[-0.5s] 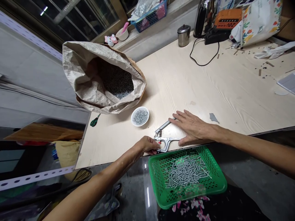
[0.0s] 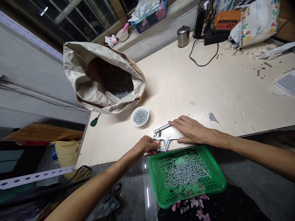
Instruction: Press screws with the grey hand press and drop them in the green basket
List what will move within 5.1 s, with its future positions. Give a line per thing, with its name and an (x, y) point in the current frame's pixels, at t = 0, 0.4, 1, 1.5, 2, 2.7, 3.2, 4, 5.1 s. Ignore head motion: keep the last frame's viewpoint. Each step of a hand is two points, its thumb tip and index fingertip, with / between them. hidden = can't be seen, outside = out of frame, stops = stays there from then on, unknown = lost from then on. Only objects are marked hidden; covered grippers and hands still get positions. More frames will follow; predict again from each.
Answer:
grey metal hand press: (166, 138) (172, 139) (172, 132) (161, 137) (161, 134) (160, 134) (160, 134) (161, 134) (162, 138)
small silver screw: hidden hidden hidden hidden hidden hidden hidden (154, 140) (155, 146)
left hand: (161, 147)/(157, 150) (174, 140)/(177, 127) (174, 135)/(171, 133) (180, 145)/(180, 144) (150, 142)/(150, 144) (141, 118)/(143, 119) (141, 117)/(142, 118) (157, 139)/(155, 142) (157, 146)/(156, 150)
right hand: (178, 140)/(169, 125) (178, 139)/(170, 125) (176, 133)/(177, 132) (173, 118)/(173, 120) (169, 112)/(168, 115) stops

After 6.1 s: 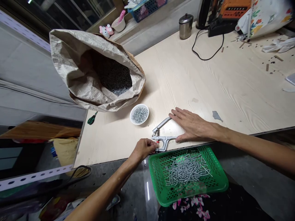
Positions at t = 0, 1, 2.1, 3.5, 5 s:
grey metal hand press: (165, 138) (172, 138) (160, 133) (160, 132) (161, 131)
left hand: (160, 145)/(157, 149) (179, 139)/(177, 125) (152, 143)/(150, 147) (139, 115)/(139, 116) (154, 138)/(153, 140)
right hand: (177, 142)/(169, 116) (179, 138)/(171, 124) (170, 129)/(171, 130) (167, 128)/(164, 123) (171, 127)/(172, 130)

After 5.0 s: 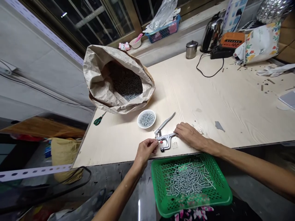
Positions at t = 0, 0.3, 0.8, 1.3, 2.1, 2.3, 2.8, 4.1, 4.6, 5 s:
grey metal hand press: (166, 136) (167, 137) (167, 139) (169, 141) (175, 140) (177, 138) (169, 142) (163, 135) stops
small silver screw: (158, 142) (161, 145) (162, 148) (164, 150) hidden hidden hidden hidden hidden hidden
left hand: (161, 140)/(158, 144) (163, 143)/(161, 149) (168, 148)/(159, 153) (169, 150)/(160, 154) (177, 143)/(177, 128) (177, 141)/(177, 133) (162, 135)/(160, 136) (150, 132)/(151, 133) (144, 124)/(146, 125) (144, 123)/(145, 124)
right hand: (176, 133)/(177, 135) (178, 135)/(178, 138) (178, 136)/(179, 139) (180, 143)/(169, 124) (185, 144)/(178, 130) (184, 140)/(183, 135) (183, 145)/(178, 131) (175, 134)/(176, 138) stops

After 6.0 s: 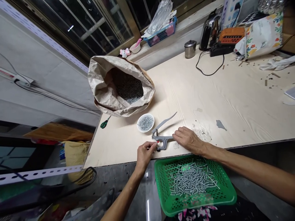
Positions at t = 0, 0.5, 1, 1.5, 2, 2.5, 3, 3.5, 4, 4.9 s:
grey metal hand press: (164, 138) (165, 137) (165, 141) (166, 142) (166, 141) (166, 141) (167, 141) (168, 140) (174, 137) (167, 141)
small silver screw: (157, 144) (158, 144) (160, 149) (161, 150) (161, 150) stops
left hand: (157, 142)/(157, 145) (158, 142)/(158, 145) (163, 148)/(159, 153) (165, 150)/(159, 155) (165, 150)/(159, 154) (166, 148)/(159, 155) (167, 149)/(160, 154) (166, 149)/(161, 156) (177, 141)/(174, 128) (165, 148)/(160, 155)
right hand: (175, 136)/(177, 140) (175, 136)/(178, 140) (175, 136)/(178, 140) (175, 139)/(178, 140) (165, 121)/(166, 125) (163, 131)/(162, 124) (176, 141)/(164, 127) (179, 140)/(175, 130) (184, 141)/(180, 129) (176, 140)/(177, 141)

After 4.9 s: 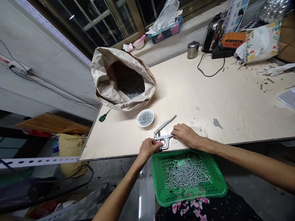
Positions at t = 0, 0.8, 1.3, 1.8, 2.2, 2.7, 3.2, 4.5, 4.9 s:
left hand: (162, 143)/(157, 149) (148, 127)/(150, 128) (149, 116)/(149, 119) (149, 117)/(149, 119) (149, 117)/(150, 116) (149, 117)/(149, 118) (162, 137)/(158, 142) (165, 144)/(158, 149) (166, 144)/(159, 148)
right hand: (173, 135)/(174, 136) (172, 131)/(172, 133) (172, 130)/(173, 133) (172, 130)/(173, 133) (172, 131)/(172, 133) (172, 130)/(172, 133) (173, 130)/(173, 133) (171, 137)/(171, 131) (173, 138)/(164, 120)

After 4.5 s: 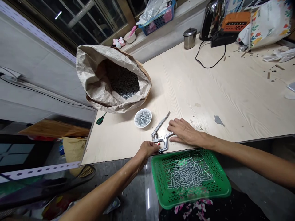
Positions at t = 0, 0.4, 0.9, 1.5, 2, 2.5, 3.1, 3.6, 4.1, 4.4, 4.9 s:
grey metal hand press: (164, 138) (164, 137) (164, 137) (172, 132) (163, 138) (160, 136) stops
small silver screw: hidden hidden hidden hidden hidden hidden hidden hidden (151, 139) (154, 143) (155, 143)
left hand: (164, 147)/(157, 152) (165, 146)/(158, 151) (163, 146)/(158, 153) (173, 135)/(171, 129) (157, 131)/(156, 132) (155, 142)/(153, 146) (149, 141)/(152, 139) (133, 124)/(137, 126) (152, 138)/(150, 140) (155, 141)/(155, 143) (157, 141)/(156, 145)
right hand: (170, 138)/(169, 132) (172, 139)/(161, 120) (175, 136)/(170, 124) (177, 133)/(176, 130) (175, 140)/(172, 132) (169, 131)/(170, 133) (170, 131)/(172, 133) (170, 131)/(172, 133) (171, 129)/(173, 133) stops

